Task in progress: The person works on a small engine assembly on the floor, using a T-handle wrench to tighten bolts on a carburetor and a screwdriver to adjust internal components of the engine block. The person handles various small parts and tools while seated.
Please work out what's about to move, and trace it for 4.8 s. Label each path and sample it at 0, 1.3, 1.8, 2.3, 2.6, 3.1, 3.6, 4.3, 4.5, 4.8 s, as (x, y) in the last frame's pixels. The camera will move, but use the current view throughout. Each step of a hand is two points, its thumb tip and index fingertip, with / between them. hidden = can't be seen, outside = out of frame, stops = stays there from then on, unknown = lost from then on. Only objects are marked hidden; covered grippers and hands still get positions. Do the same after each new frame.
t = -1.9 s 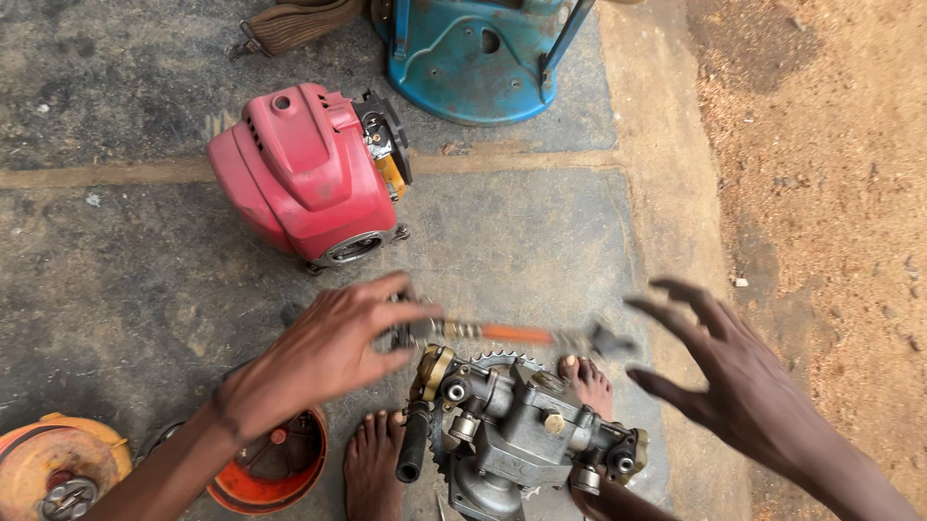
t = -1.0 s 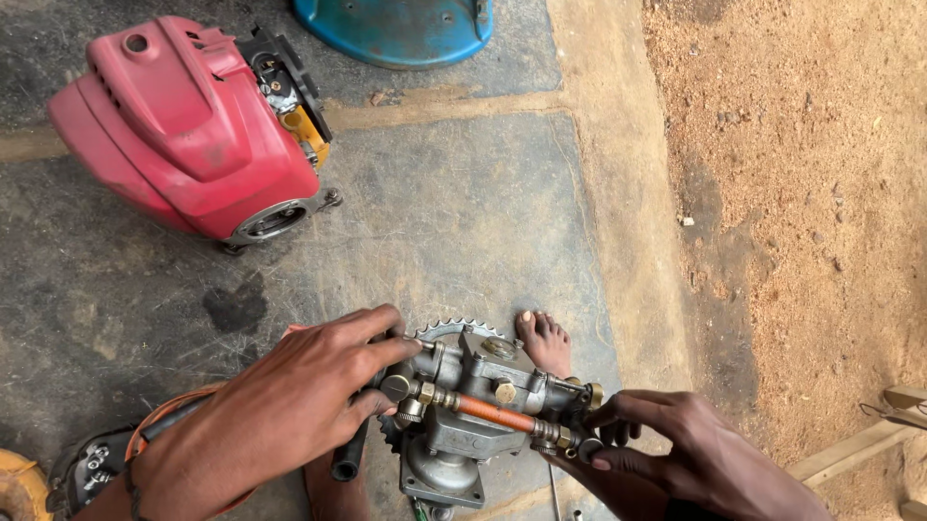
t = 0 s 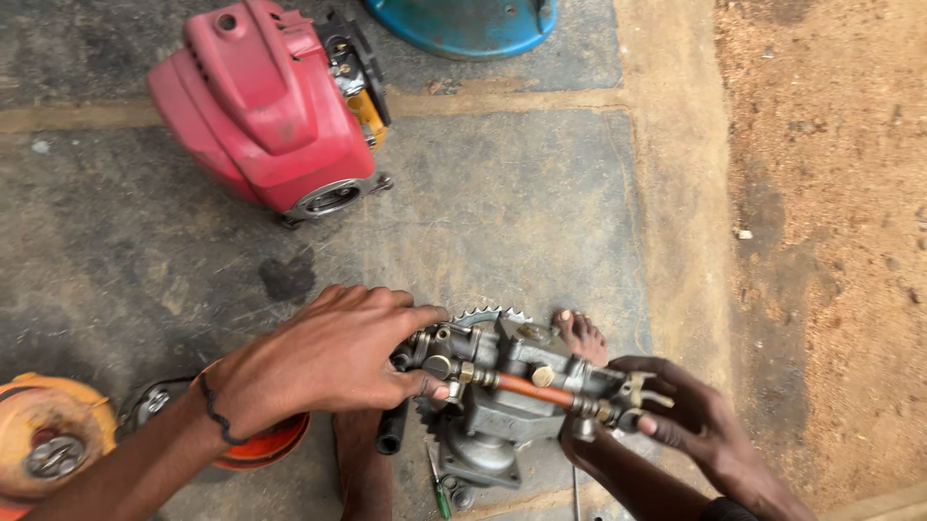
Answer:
orange pipe manifold with metal fittings and black hose: (533, 391) (518, 345) (518, 345) (518, 345) (518, 345) (518, 345) (518, 345) (518, 345) (512, 349) (505, 355)
grey metal pump assembly with gear: (510, 398) (484, 370) stops
small dark bolt: hidden hidden hidden hidden hidden (261, 374) (256, 376) (243, 381) (250, 381) (259, 380)
left hand: (439, 398)/(444, 313) (263, 369)/(261, 361) (287, 384)/(276, 354) (286, 370)/(265, 347) (284, 380)/(272, 354) (268, 390)/(264, 378) (290, 389)/(275, 379) (229, 418)/(228, 382) (405, 451)/(404, 399) (370, 417)/(369, 375)
right hand: (639, 416)/(628, 361) (665, 297)/(645, 263) (650, 316)/(644, 297) (632, 342)/(625, 342) (622, 351)/(615, 355) (625, 354)/(618, 355) (632, 346)/(625, 347) (590, 395)/(581, 378) (454, 447)/(445, 406) (441, 385)/(426, 364)

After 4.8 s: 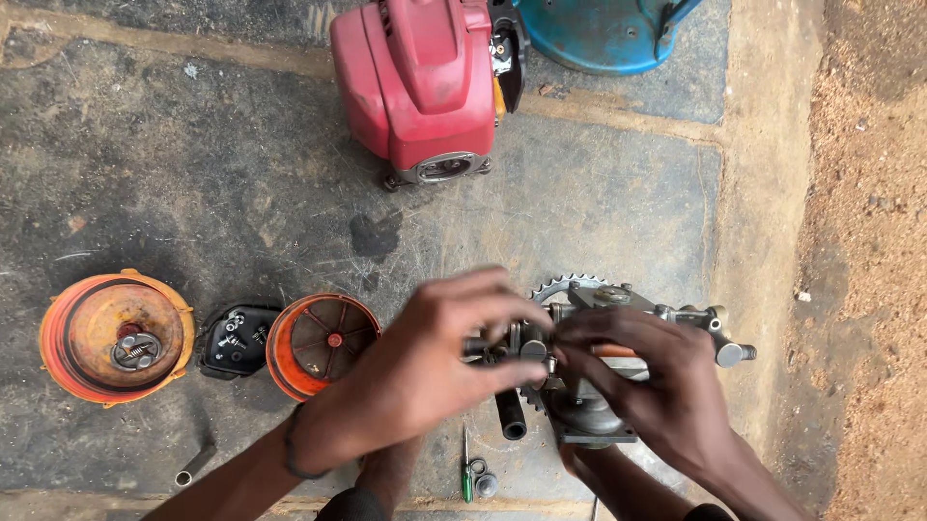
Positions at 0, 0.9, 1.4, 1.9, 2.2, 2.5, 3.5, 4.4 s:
small dark bolt: (418, 320) (441, 323) (483, 323) (494, 321) hidden hidden hidden hidden
left hand: (538, 369)/(540, 333) (465, 321)/(459, 321) (506, 338)/(515, 329) (520, 342)/(491, 316) (514, 340)/(507, 317) (513, 346)/(511, 322) (512, 341)/(518, 321) (552, 350)/(554, 317)
right hand: (568, 362)/(561, 339) (573, 364)/(534, 325) (550, 382)/(546, 333) (562, 428)/(562, 408) (552, 419)/(535, 389) (551, 422)/(533, 388) (554, 433)/(535, 396) (711, 353)/(713, 337)

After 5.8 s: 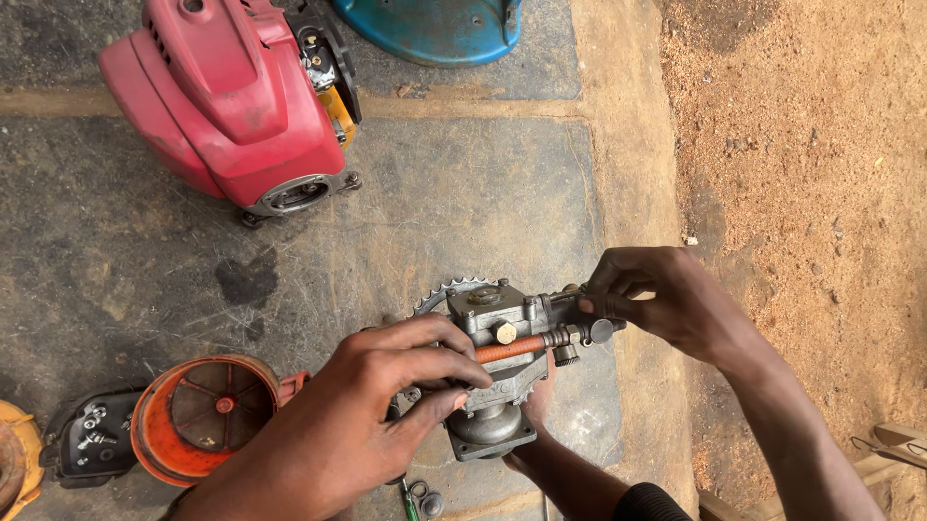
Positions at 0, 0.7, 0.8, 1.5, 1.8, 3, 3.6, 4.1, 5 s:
orange pipe manifold with metal fittings and black hose: (507, 349) (506, 345) (517, 342) (517, 345) (519, 346) (528, 353) (553, 440) outside outside
grey metal pump assembly with gear: (492, 365) (486, 328) (490, 326) (490, 345) (495, 349) (517, 368) (534, 475) stops
small dark bolt: hidden (620, 358) (611, 356) (587, 343) (589, 343) hidden hidden hidden hidden
left hand: (459, 414)/(481, 379) (567, 427)/(556, 386) (554, 416)/(544, 383) (520, 421)/(507, 368) (493, 409)/(497, 347) (453, 419)/(485, 354) outside (723, 513)/(821, 463) (646, 410)/(647, 401)
right hand: (589, 305)/(588, 295) (620, 387)/(626, 365) (611, 377)/(618, 360) (589, 355)/(596, 346) (592, 355)/(591, 347) (556, 400)/(558, 379) (560, 379)/(563, 335) outside outside

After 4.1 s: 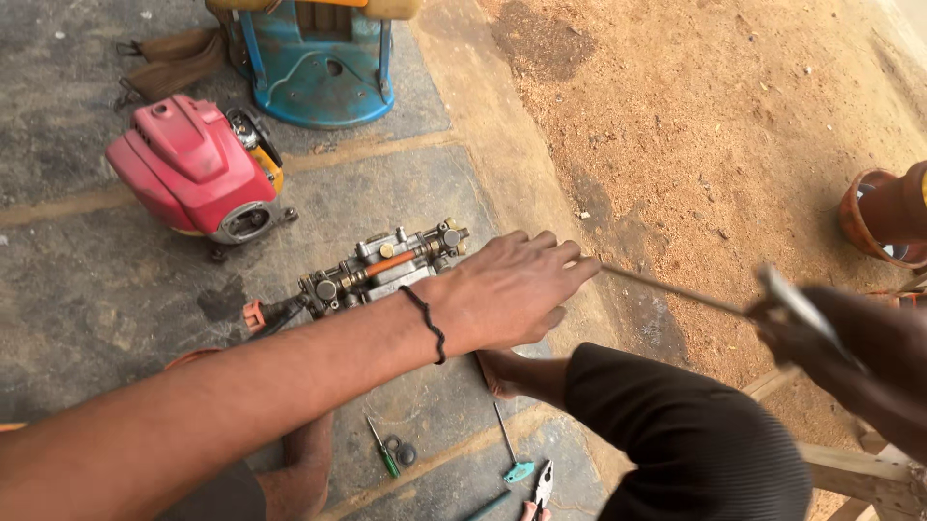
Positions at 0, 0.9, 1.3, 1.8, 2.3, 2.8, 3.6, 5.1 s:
orange pipe manifold with metal fittings and black hose: (388, 263) (388, 263) (388, 263) (388, 263) (388, 263) (388, 263) (388, 263) (405, 279)
grey metal pump assembly with gear: (391, 272) (391, 272) (391, 272) (391, 272) (391, 272) (391, 272) (391, 272) (407, 306)
steel T-handle wrench: (753, 314) (590, 276) (581, 285) (595, 286) (595, 273) (605, 283) (626, 298) (591, 287)
left hand: (549, 310)/(584, 260) (505, 281)/(507, 278) (504, 283)/(512, 277) (559, 298)/(563, 280) (552, 290)/(563, 270) (546, 295)/(550, 283) (549, 294)/(556, 294) (422, 334)/(410, 242)
right hand: (734, 324)/(716, 298) (589, 283)/(592, 272) (567, 305)/(584, 270) (599, 295)/(621, 275) (645, 282)/(596, 240) (631, 309)/(603, 262) (637, 326)/(619, 257) (562, 267)/(601, 265)

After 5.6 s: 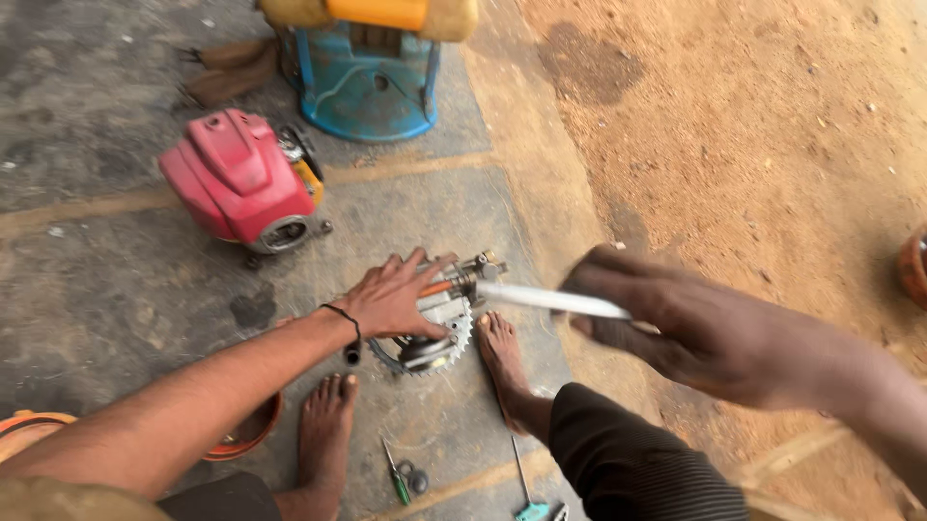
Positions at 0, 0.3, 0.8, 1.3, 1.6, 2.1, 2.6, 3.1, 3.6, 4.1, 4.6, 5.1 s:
orange pipe manifold with metal fittings and black hose: (433, 288) (451, 291) (452, 292) (447, 285) (445, 286) (431, 295) (415, 305) (415, 305) hidden hidden hidden hidden
grey metal pump assembly with gear: (435, 316) (449, 318) (445, 320) (447, 310) (446, 311) (426, 319) (411, 329) stops
steel T-handle wrench: (594, 307) (592, 315) (593, 279) (599, 280) (598, 282) (646, 285) (641, 253) (629, 255) (625, 244) (639, 235) (638, 241) (647, 249)
left hand: (443, 340)/(449, 254) (459, 345)/(465, 265) (461, 343)/(463, 265) (458, 336)/(460, 261) (454, 335)/(455, 264) (466, 315)/(483, 242) (512, 275)/(511, 265) (496, 273)/(505, 269) (573, 261)/(576, 242) (562, 252)/(582, 244) (585, 271)/(585, 263) (596, 272)/(608, 253)
right hand: (597, 337)/(563, 321) (584, 361)/(573, 340) (585, 281)/(595, 263) (598, 255)/(606, 246) (604, 254)/(615, 246) (662, 266)/(677, 250) (642, 208)/(646, 189) (643, 198)/(624, 184) (635, 239)/(661, 213) (671, 291)/(637, 252) (692, 288)/(640, 219) (692, 239)/(721, 265)

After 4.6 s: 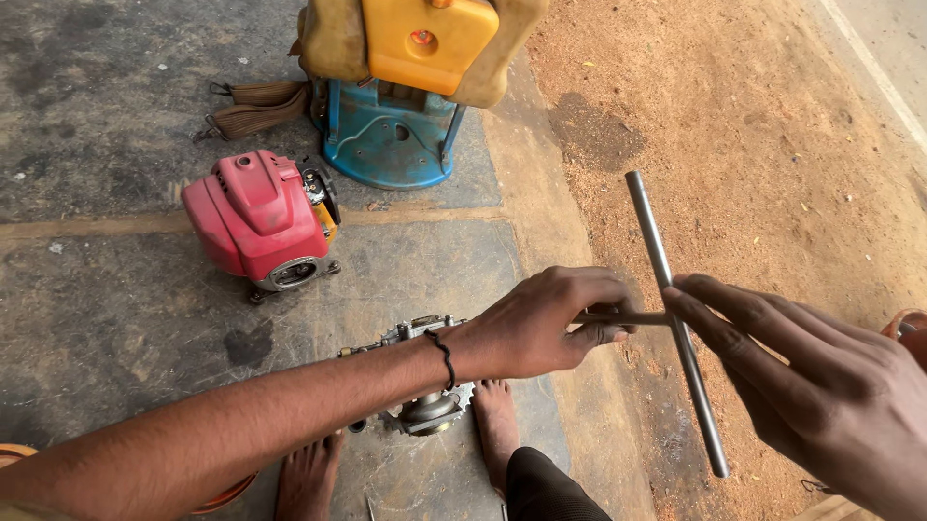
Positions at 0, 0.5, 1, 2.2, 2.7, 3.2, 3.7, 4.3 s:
grey metal pump assembly with gear: (427, 382) (427, 382) (427, 382) hidden hidden hidden hidden (488, 331)
steel T-handle wrench: (671, 318) (678, 326) (671, 312) hidden hidden (633, 257) (640, 277) (657, 277)
left hand: (616, 341)/(616, 333) (627, 344)/(638, 326) (624, 338)/(633, 321) (611, 317)/(624, 300) unknown
right hand: (722, 370)/(676, 299) (722, 321)/(748, 349) (701, 346)/(645, 311) unknown

